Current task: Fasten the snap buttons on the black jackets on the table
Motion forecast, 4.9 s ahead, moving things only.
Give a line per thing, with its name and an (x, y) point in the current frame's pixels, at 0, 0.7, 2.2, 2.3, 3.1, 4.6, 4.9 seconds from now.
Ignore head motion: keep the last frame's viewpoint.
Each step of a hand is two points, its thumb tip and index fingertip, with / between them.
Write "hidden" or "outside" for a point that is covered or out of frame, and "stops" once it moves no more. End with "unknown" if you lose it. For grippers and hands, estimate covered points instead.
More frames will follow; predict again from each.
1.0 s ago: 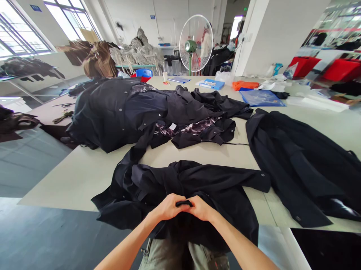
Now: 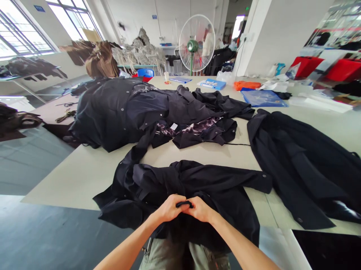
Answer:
black belted jacket: (183, 191) (183, 191) (182, 188) (182, 187) (192, 197) (178, 107) (167, 104)
left hand: (189, 204)/(180, 210) (188, 205)/(181, 209) (186, 199)/(177, 207) (185, 197)/(175, 205) (136, 179)/(123, 172) (138, 117)/(128, 106) (129, 125)/(117, 120)
right hand: (182, 211)/(184, 214) (182, 209)/(186, 215) (181, 206)/(189, 210) (179, 203)/(189, 207) unknown

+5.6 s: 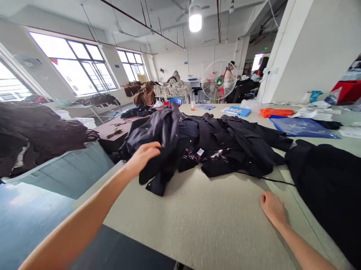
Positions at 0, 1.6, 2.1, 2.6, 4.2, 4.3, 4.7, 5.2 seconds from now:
black jacket with flap pockets and leopard lining: hidden outside outside outside (227, 232) (221, 230) stops
left hand: (159, 154)/(161, 153) (305, 267)/(290, 226) (206, 224)/(213, 221) outside (162, 232)/(159, 229) (162, 227)/(157, 221) (183, 218)/(184, 208) (172, 229)/(173, 232)

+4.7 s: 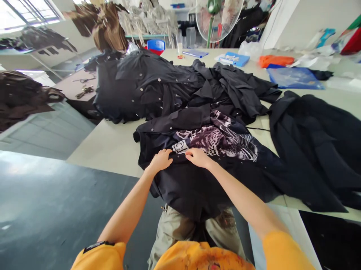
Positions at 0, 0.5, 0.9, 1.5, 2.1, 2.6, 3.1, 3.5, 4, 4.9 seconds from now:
black jacket with flap pockets and leopard lining: (206, 161) (205, 163) (207, 160) (206, 160) (219, 171) (220, 168) (219, 171) (219, 170) (217, 170) (216, 169)
left hand: (173, 159)/(174, 152) (165, 166)/(166, 168) (141, 135)/(137, 127) (149, 130)/(147, 131) (235, 163)/(241, 149) (212, 172)/(209, 157) (202, 158)/(199, 156) (201, 169)/(201, 169) (199, 179)/(203, 175) (182, 169)/(181, 166)
right hand: (186, 156)/(184, 156) (179, 167)/(181, 170) (175, 169)/(176, 172) (172, 191)/(174, 191) (171, 197)/(172, 197) (174, 202)/(175, 201) (181, 199)/(186, 204) (207, 177)/(203, 181) (206, 176)/(204, 182) (209, 182)/(212, 181)

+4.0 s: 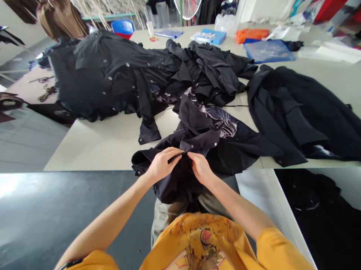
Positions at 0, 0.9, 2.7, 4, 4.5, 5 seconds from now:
black jacket with flap pockets and leopard lining: (196, 146) (196, 145) (181, 113) (181, 109) (184, 128) (181, 133)
left hand: (180, 156)/(184, 153) (160, 148)/(158, 145) unknown
right hand: (187, 153)/(186, 159) (192, 160)/(197, 159) (231, 76)/(232, 69) (252, 99)/(255, 99) (226, 151)/(225, 150) (226, 156)/(231, 162)

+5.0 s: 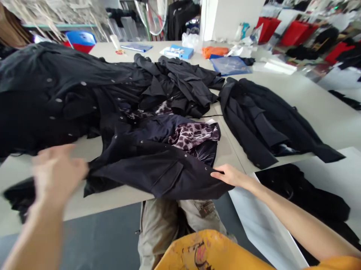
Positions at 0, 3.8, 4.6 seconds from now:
black jacket with flap pockets and leopard lining: (158, 157) (132, 152) (154, 168)
left hand: (108, 157)/(112, 147) (2, 120)/(1, 106) (56, 197)/(54, 186)
right hand: (210, 174)/(215, 178) (206, 79)/(211, 74) (216, 155)/(211, 151)

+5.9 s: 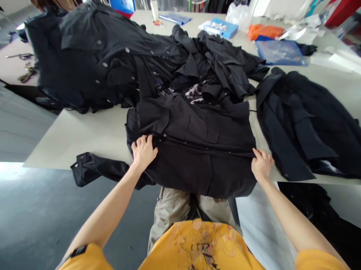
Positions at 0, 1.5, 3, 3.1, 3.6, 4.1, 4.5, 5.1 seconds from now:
left hand: (157, 144)/(152, 134) (131, 153)/(136, 146) (173, 135)/(179, 128) (177, 143)/(184, 136) (222, 150)/(223, 148) (226, 149)/(224, 149) (222, 152)/(224, 152) (221, 159)/(226, 153)
right hand: (256, 157)/(254, 148) (255, 156)/(254, 148) (242, 149)/(236, 141) (245, 148)/(239, 139) (240, 149)/(235, 144) (249, 147)/(242, 143) (248, 152)/(242, 144) (222, 162)/(224, 151)

